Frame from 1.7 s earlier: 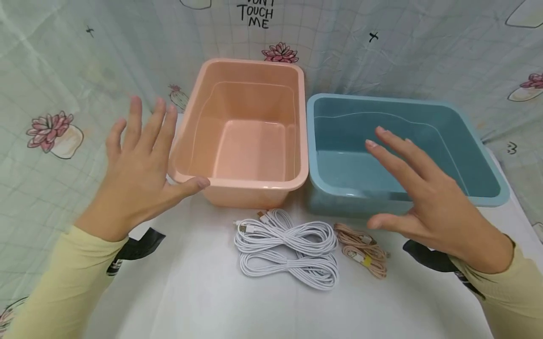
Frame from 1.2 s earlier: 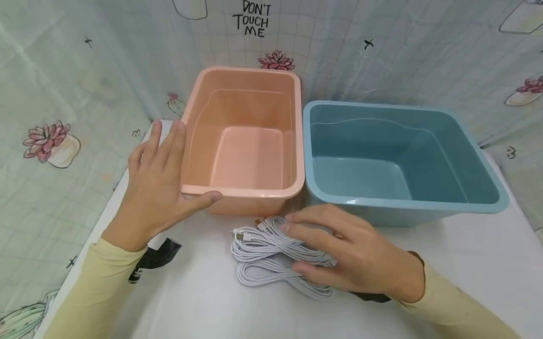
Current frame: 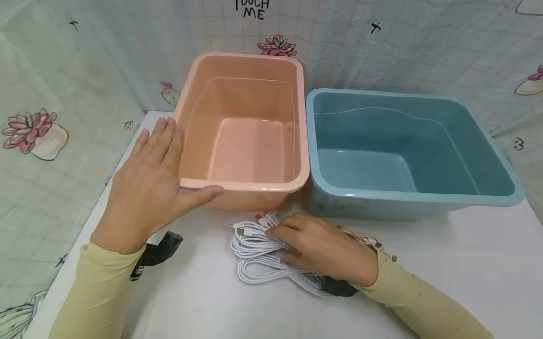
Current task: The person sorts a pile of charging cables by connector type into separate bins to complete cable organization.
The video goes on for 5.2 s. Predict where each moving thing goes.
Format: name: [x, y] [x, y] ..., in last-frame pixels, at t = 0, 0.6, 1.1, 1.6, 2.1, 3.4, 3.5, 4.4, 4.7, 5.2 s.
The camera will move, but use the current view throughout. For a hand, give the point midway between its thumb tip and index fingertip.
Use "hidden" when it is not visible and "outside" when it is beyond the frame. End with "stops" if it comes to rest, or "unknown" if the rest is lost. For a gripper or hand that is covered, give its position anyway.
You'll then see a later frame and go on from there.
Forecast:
coiled white charging cable: [278, 242] [280, 244] [277, 245] [267, 249] [264, 253] [274, 263] [274, 258] [264, 147] [260, 127] [242, 107]
right hand: [273, 248] [273, 245] [272, 244] [269, 247] [269, 246] [276, 229] [276, 224] [273, 147] [265, 127] [244, 108]

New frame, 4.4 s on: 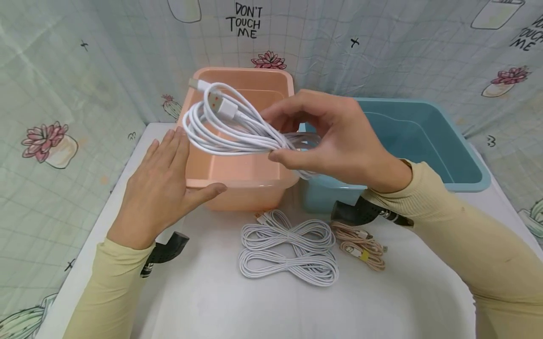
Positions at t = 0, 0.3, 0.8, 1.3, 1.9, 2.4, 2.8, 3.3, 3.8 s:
coiled white charging cable: [260, 135] [256, 122] [241, 111] [232, 108] [233, 103] [232, 106] [232, 109] [234, 110] [234, 115]
right hand: [267, 142] [260, 127] [241, 113] [230, 108] [228, 104] [227, 108] [226, 111] [228, 112] [229, 117]

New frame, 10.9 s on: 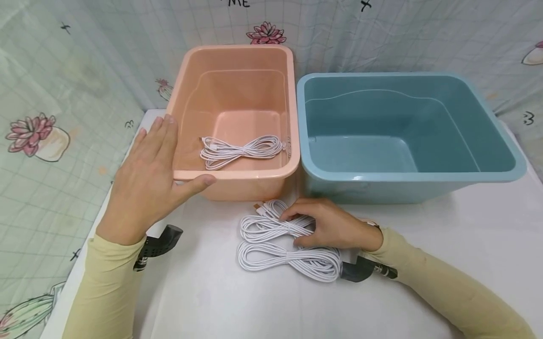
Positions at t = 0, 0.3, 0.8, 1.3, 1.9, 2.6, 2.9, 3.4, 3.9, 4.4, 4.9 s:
coiled white charging cable: [284, 227] [284, 227] [283, 226] [284, 227] [284, 227] [283, 227] [281, 226] [274, 230] [269, 235] [253, 235] [235, 210]
right hand: [285, 234] [285, 234] [285, 231] [286, 231] [286, 230] [287, 230] [285, 229] [280, 229] [277, 233] [270, 231] [260, 203]

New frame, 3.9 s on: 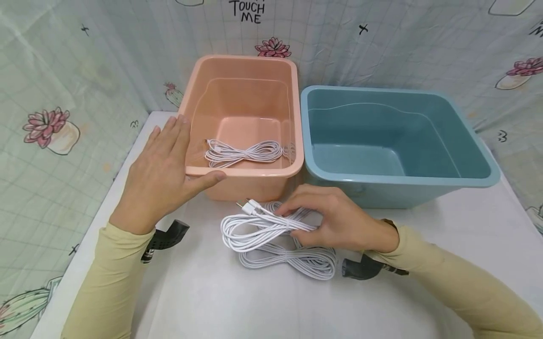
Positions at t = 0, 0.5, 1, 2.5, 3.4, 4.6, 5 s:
coiled white charging cable: [281, 224] [273, 219] [265, 192] [235, 113] [228, 92] [238, 97] [238, 98]
right hand: [284, 227] [280, 222] [275, 195] [243, 115] [231, 94] [234, 99] [237, 100]

